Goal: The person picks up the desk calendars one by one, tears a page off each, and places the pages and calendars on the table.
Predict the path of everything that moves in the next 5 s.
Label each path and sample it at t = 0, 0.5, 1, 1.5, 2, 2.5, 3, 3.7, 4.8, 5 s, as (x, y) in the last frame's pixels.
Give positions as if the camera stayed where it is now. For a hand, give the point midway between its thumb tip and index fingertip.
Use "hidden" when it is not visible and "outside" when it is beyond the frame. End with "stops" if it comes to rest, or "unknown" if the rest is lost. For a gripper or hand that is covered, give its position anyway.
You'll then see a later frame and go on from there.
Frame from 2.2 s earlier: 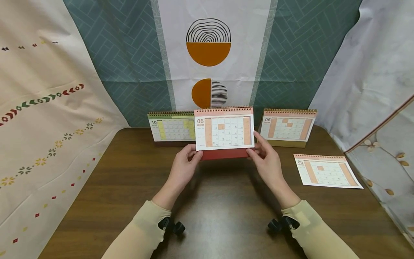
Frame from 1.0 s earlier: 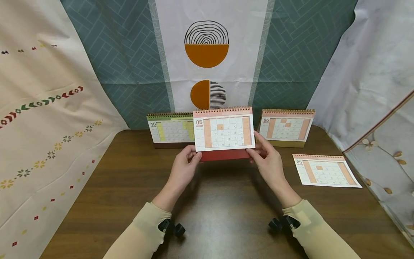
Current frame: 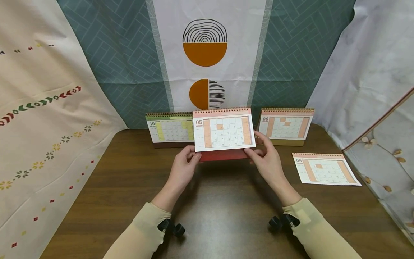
pink May calendar page: (224, 130) (224, 130) (224, 130) (223, 131) (225, 131) (226, 132) (226, 132) (231, 128) (227, 121) (228, 122)
right hand: (247, 141) (247, 141) (248, 141) (247, 141) (248, 140) (250, 139) (248, 143) (256, 140) (234, 131) (234, 130)

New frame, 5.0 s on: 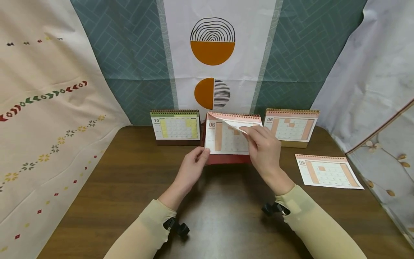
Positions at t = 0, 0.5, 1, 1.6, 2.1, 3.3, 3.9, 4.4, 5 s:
pink desk calendar with red base: (232, 140) (230, 140) (230, 139) (227, 141) (228, 141) (228, 141) (232, 145) (234, 144) (224, 145)
pink May calendar page: (234, 122) (230, 122) (227, 115) (226, 116) (229, 112) (254, 105) (287, 98) (291, 99) (323, 104)
left hand: (209, 153) (208, 155) (207, 153) (207, 153) (207, 153) (205, 153) (207, 155) (210, 156) (200, 156)
right hand: (240, 130) (236, 130) (235, 123) (234, 124) (240, 115) (266, 95) (293, 89) (300, 90) (333, 95)

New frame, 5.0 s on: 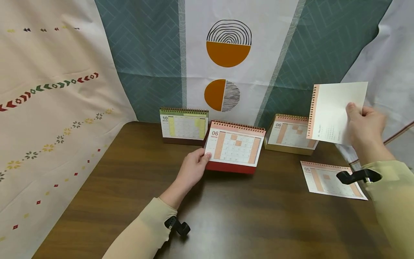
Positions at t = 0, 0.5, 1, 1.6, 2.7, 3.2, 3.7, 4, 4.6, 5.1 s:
pink May calendar page: (336, 112) (331, 131) (337, 143) (333, 159) (329, 177) (335, 185) (340, 187) stops
right hand: (346, 104) (338, 127) (341, 139) (335, 157) (322, 188) (314, 183) (278, 168) (265, 163) (258, 161) (259, 159)

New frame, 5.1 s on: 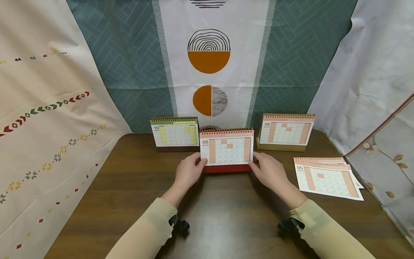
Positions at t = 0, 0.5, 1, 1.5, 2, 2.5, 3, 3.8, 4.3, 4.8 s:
pink desk calendar with red base: (226, 150) (229, 147) (231, 144) (231, 144) (232, 141) (232, 136) (232, 132) stops
left hand: (204, 158) (206, 154) (207, 151) (206, 151) (209, 151) (210, 144) (212, 140) (201, 146) (183, 149) (163, 147)
right hand: (249, 159) (249, 158) (249, 156) (251, 154) (249, 153) (248, 147) (247, 143) (241, 146) (223, 149) (207, 151)

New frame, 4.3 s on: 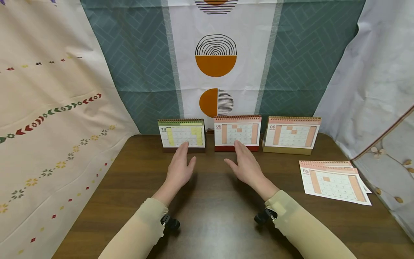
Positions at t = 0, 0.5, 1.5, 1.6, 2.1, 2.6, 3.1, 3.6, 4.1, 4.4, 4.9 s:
green desk calendar with brown base: (182, 135) (182, 135) (182, 135) (182, 135) (182, 135) (182, 136) (181, 139) (180, 142) (178, 145) (179, 146) (188, 142)
left hand: (189, 150) (170, 148) (159, 144) (158, 144) (158, 141) (162, 141) (162, 146) (160, 149) (155, 153) (156, 154) (164, 150)
right hand: (228, 151) (213, 152) unknown

